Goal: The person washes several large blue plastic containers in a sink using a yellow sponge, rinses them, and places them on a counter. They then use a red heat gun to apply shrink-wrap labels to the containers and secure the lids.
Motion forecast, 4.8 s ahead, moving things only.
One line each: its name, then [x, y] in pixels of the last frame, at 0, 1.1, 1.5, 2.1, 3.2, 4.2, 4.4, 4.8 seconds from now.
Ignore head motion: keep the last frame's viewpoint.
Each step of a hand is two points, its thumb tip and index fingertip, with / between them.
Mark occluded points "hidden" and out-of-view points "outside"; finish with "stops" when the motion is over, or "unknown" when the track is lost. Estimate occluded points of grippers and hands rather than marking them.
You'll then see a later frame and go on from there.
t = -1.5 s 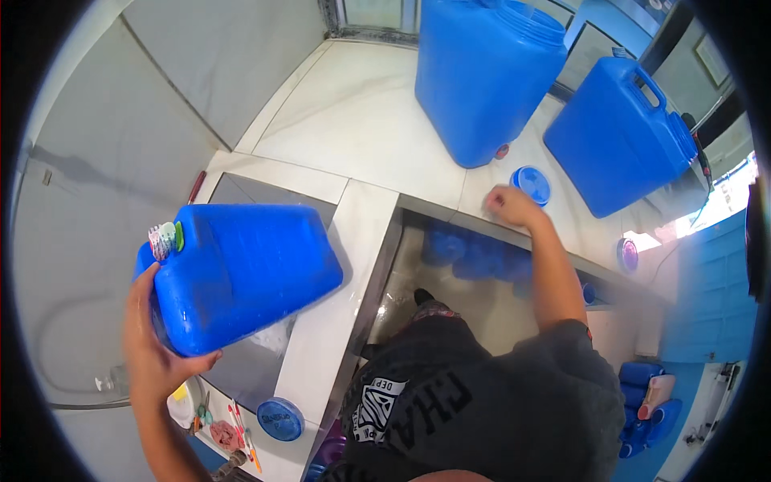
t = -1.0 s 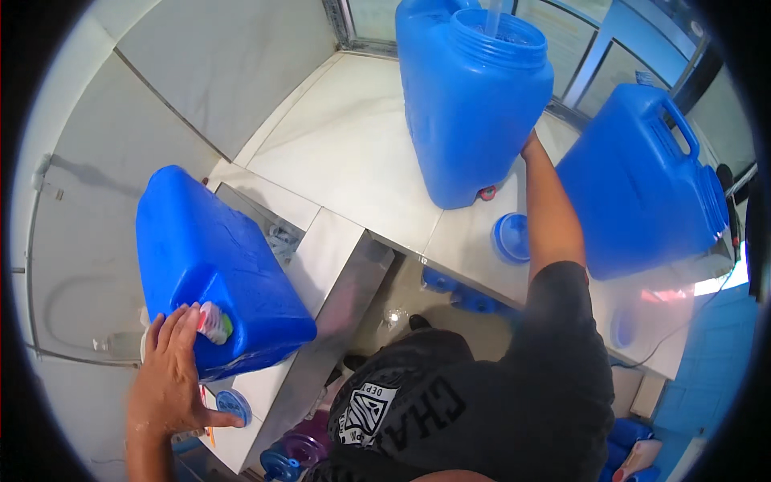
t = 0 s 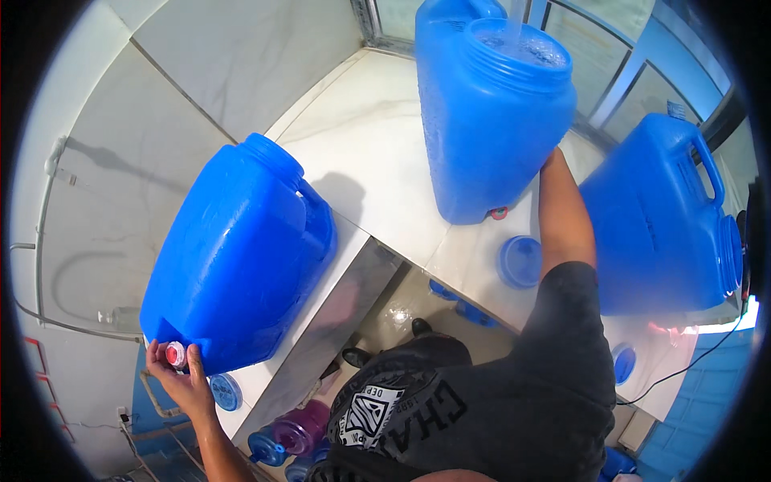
dark blue water container with red tap: [239, 259] [233, 267] [225, 278] [229, 278] [233, 278] stops
crumpled printed plastic tap seal: [176, 354] [149, 281] [153, 269] [155, 261] [157, 257] stops
left hand: [188, 346]/[157, 338] [159, 286]/[146, 278] [158, 275]/[148, 270] [154, 266]/[150, 260] [153, 264]/[152, 255] stops
right hand: [510, 112]/[511, 107] [335, 278]/[348, 254] [322, 314]/[329, 293] [317, 319]/[323, 298] [311, 328]/[323, 298] [313, 328]/[322, 297] [311, 330]/[323, 297] [318, 332]/[323, 310]

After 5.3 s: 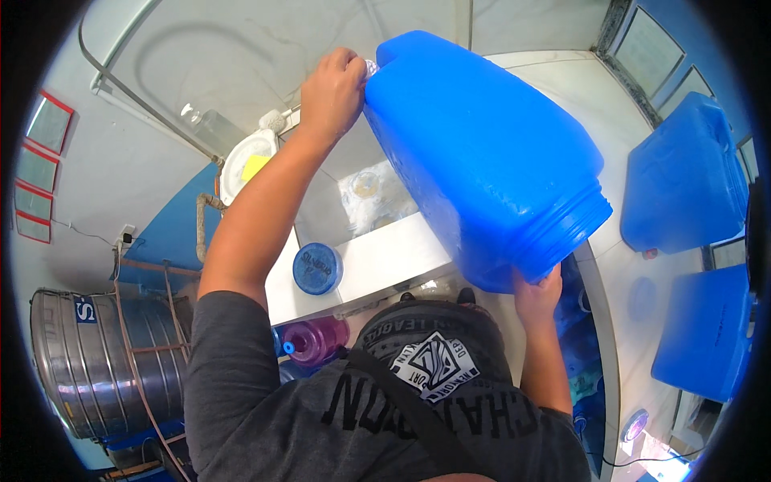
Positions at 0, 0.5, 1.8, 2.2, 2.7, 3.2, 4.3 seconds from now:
dark blue water container with red tap: [488, 157] [488, 157] [504, 158] [502, 133] [457, 120] [398, 142] [334, 105]
crumpled printed plastic tap seal: [370, 67] [369, 72] [343, 130] hidden hidden hidden hidden
left hand: [362, 75]/[361, 70] [366, 80]/[359, 74] [339, 137]/[332, 112] [402, 50]/[397, 47] [385, 64]/[389, 82] [412, 141]/[377, 124] [228, 177]/[250, 168]
right hand: [517, 262]/[535, 243] [533, 252]/[554, 236] [569, 253]/[579, 242] [558, 198]/[565, 199] [510, 106]/[515, 118] [395, 115]/[398, 95] [403, 121]/[393, 130]

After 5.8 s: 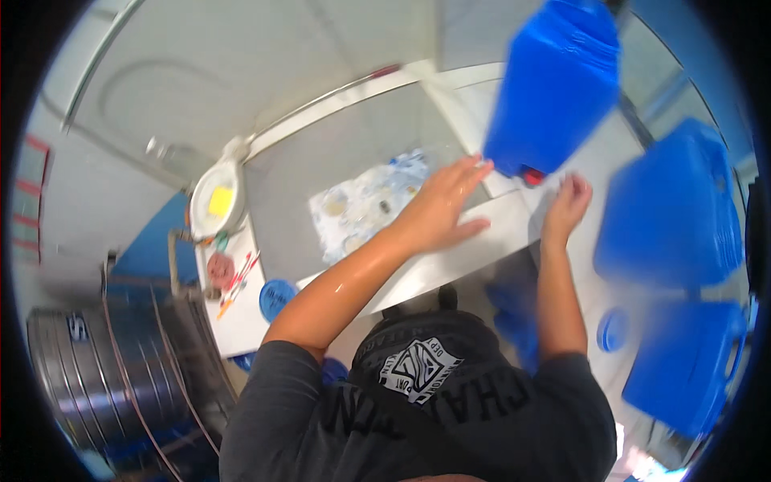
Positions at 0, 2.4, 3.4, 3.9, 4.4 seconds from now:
light blue water container with pink tap: [669, 211] [669, 211] [677, 232] [672, 228] [681, 242]
blue screw lid with plastic seal: [612, 329] [617, 322] [617, 321] [727, 333] [734, 303]
left hand: [478, 217]/[480, 159] [511, 301]/[532, 270] [736, 262]/[738, 240] [735, 252]/[732, 229] unknown
right hand: [560, 174]/[564, 167] [603, 326]/[625, 321] [594, 324]/[629, 311] [710, 317]/[730, 328] [716, 284]/[731, 284]

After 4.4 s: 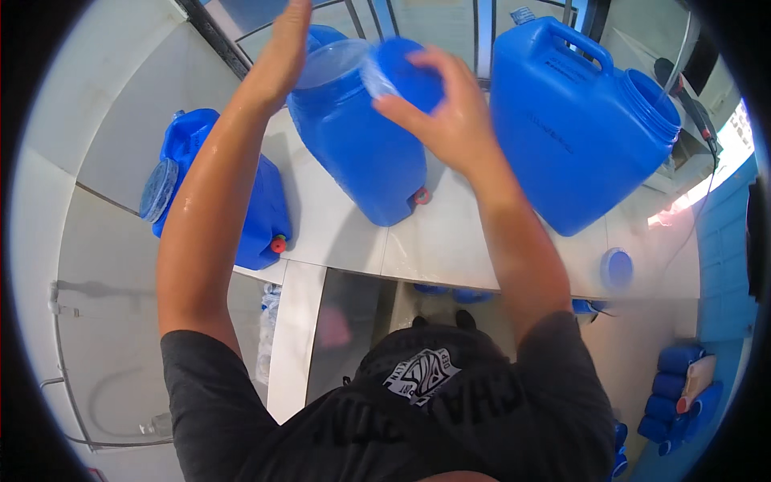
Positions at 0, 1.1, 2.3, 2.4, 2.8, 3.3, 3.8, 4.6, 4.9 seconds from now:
light blue water container with pink tap: [359, 135] [328, 134] [378, 127] [372, 146] stops
blue screw lid with plastic seal: [404, 76] [261, 88] [318, 70] [301, 79] stops
blue lid with clear rim: [617, 269] [616, 237] stops
printed shrink-wrap sleeve: hidden hidden [646, 202] [638, 213] [595, 247] [597, 245] [599, 242] [412, 216] [392, 205]
red and black heat gun: [692, 106] [692, 106] [692, 106] [692, 106] [692, 106] [692, 106] [692, 106] [664, 76] [672, 60]
left hand: [314, 3]/outside [314, 50]/[274, 55] [405, 74]/[391, 24] [512, 156]/[506, 118] [593, 248]/[589, 243] [601, 252]/[599, 239] [589, 242]/[584, 235] [416, 217]/[402, 222] [398, 202]/[388, 210]
right hand: [381, 110]/[414, 63] [598, 239]/[610, 216] [652, 200]/[649, 196] [639, 219]/[636, 210] [610, 252]/[603, 245] [605, 253]/[600, 254] [609, 237]/[606, 240] [663, 80]/[672, 85] [680, 79]/[678, 85]

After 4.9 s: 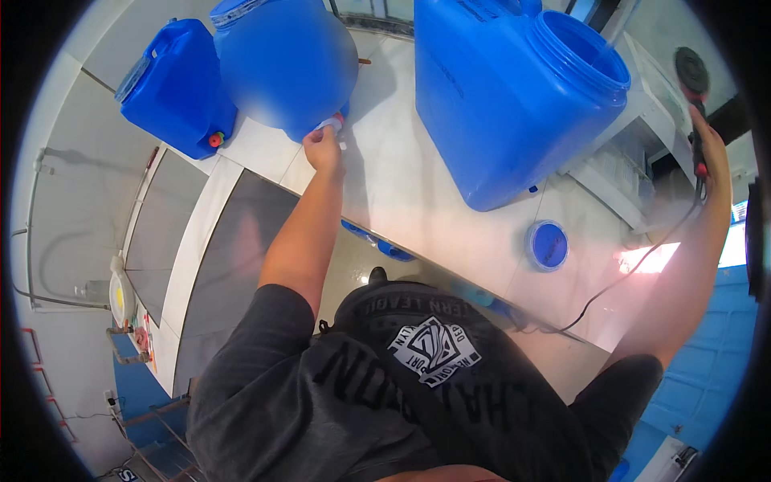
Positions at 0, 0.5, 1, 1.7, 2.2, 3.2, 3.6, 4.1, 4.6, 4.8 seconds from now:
printed shrink-wrap sleeve: [330, 125] [345, 119] [346, 124] [348, 122] [345, 120] [348, 121] [349, 121] [346, 120] stops
red and black heat gun: [695, 96] [727, 350] [409, 141] [409, 126] [411, 119] [414, 125] [412, 118] [404, 111] [421, 115] [423, 115]
left hand: [334, 124]/[326, 129] [358, 131]/[334, 123] [360, 132]/[338, 120] [358, 134]/[340, 121] [356, 138]/[338, 120] [354, 131]/[340, 127] [362, 137]/[354, 128] [365, 144]/[358, 133] [368, 147]/[360, 129] [359, 141]/[356, 121]
right hand: [696, 116]/[695, 130] [651, 373]/[689, 278] [411, 186]/[415, 172] [402, 167]/[410, 162] [405, 158]/[409, 159] [412, 159]/[413, 160] [411, 153]/[411, 154] [401, 145]/[404, 147] [418, 149]/[420, 150] [420, 150]/[420, 149]

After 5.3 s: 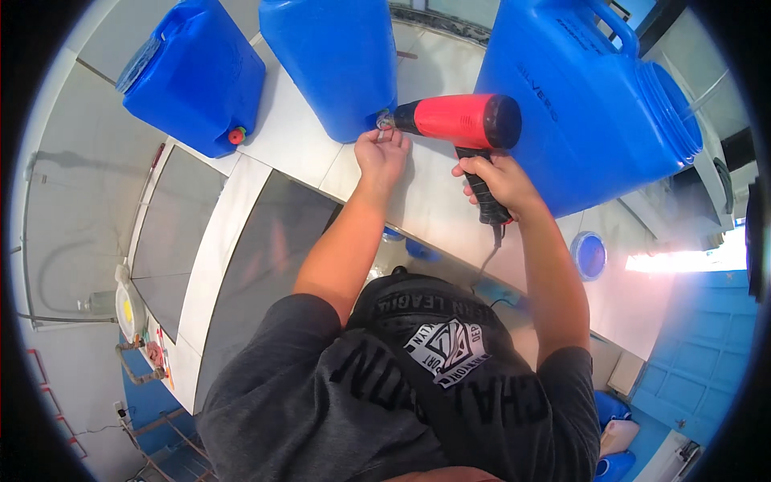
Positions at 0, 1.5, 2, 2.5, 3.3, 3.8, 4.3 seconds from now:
light blue water container with pink tap: [334, 65] [334, 65] [334, 65] [334, 65] [297, 206] [372, 300] [516, 346]
blue screw lid with plastic seal: hidden outside outside outside [236, 182] [397, 316] [541, 355]
printed shrink-wrap sleeve: [384, 120] [384, 120] [384, 120] [384, 120] [424, 250] hidden hidden
red and black heat gun: [460, 120] [746, 230] [712, 143] hidden hidden hidden hidden
left hand: [378, 130]/[385, 125] [379, 114]/[388, 119] outside outside [242, 137]/[230, 125] [386, 325]/[387, 309] [524, 355]/[523, 343]
right hand: [466, 163]/[464, 165] [729, 250]/[726, 232] [722, 142]/[731, 133] [660, 281]/[671, 276] [382, 326]/[447, 267] [506, 405]/[511, 398] [476, 464]/[477, 464]

